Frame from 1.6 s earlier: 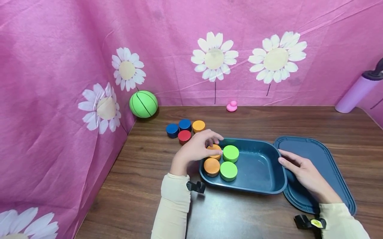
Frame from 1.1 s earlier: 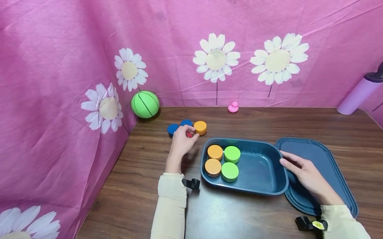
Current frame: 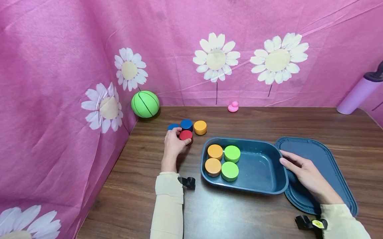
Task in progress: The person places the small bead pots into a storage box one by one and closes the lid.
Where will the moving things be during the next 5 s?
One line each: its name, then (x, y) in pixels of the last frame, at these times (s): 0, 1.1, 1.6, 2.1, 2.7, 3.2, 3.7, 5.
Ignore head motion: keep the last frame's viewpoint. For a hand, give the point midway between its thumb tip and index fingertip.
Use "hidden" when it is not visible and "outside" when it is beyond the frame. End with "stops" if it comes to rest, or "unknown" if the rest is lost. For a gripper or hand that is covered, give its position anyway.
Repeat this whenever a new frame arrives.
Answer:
red bead pot: (186, 136) (186, 136) (187, 135) (195, 129) (210, 128) (224, 133) (236, 140) (248, 152)
left hand: (189, 134) (189, 136) (190, 135) (199, 129) (215, 128) (229, 134) (242, 142) (253, 155)

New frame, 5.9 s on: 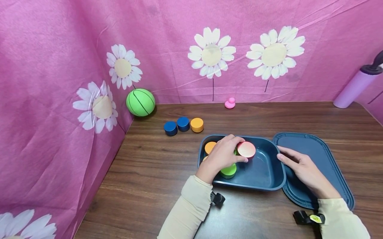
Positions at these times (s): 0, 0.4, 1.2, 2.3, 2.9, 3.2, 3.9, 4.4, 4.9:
left hand: (251, 152) (251, 153) (250, 154) (247, 153) (247, 152) (246, 148) (200, 124) (174, 124) (172, 128)

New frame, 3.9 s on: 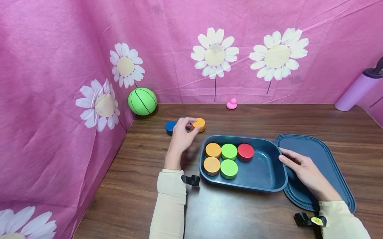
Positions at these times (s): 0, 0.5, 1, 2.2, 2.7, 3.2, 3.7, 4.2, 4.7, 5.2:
blue bead pot: (170, 127) (170, 127) (172, 128) (172, 127) (172, 127) (171, 124) (176, 118) (200, 119) (216, 126) (227, 134)
left hand: (202, 124) (176, 124) (173, 128) (173, 127) (173, 127) (172, 123) (177, 117) (202, 118) (218, 125) (230, 134)

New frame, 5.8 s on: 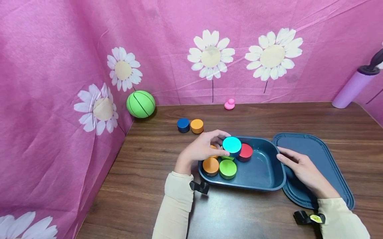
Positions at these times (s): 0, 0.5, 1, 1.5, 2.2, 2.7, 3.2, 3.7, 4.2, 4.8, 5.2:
blue bead pot: (232, 146) (239, 153) (246, 159) (247, 162) (247, 164) (246, 165) (246, 166) stops
left hand: (235, 147) (241, 153) (249, 160) (250, 163) (250, 165) (251, 167) (250, 168) (249, 169) (249, 169) (251, 167) (241, 148)

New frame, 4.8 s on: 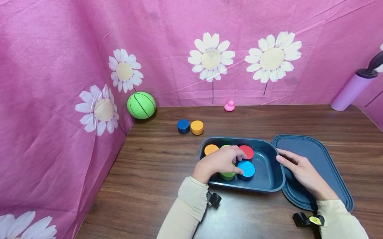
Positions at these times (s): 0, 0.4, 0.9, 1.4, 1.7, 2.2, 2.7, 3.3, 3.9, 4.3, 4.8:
blue bead pot: (184, 126) (184, 126) (184, 126) (184, 126) (183, 126) (183, 126) (183, 126) (182, 126) (182, 125) (182, 122) (185, 119)
left hand: (251, 168) (240, 149) (193, 123) (182, 127) (182, 127) (184, 125) (185, 126) (184, 126) (184, 125) (184, 122) (187, 119)

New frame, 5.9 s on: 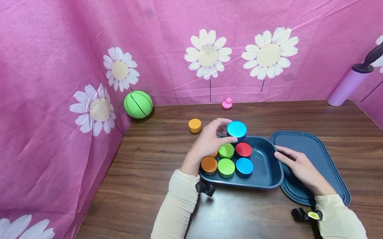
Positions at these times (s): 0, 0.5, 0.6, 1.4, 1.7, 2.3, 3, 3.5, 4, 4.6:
blue bead pot: (236, 131) (252, 139) (254, 141) (263, 154) (263, 157) (261, 158) (260, 156) stops
left hand: (239, 131) (255, 140) (257, 142) (267, 154) (267, 157) (266, 159) (263, 159) (260, 155) (261, 154) (210, 129)

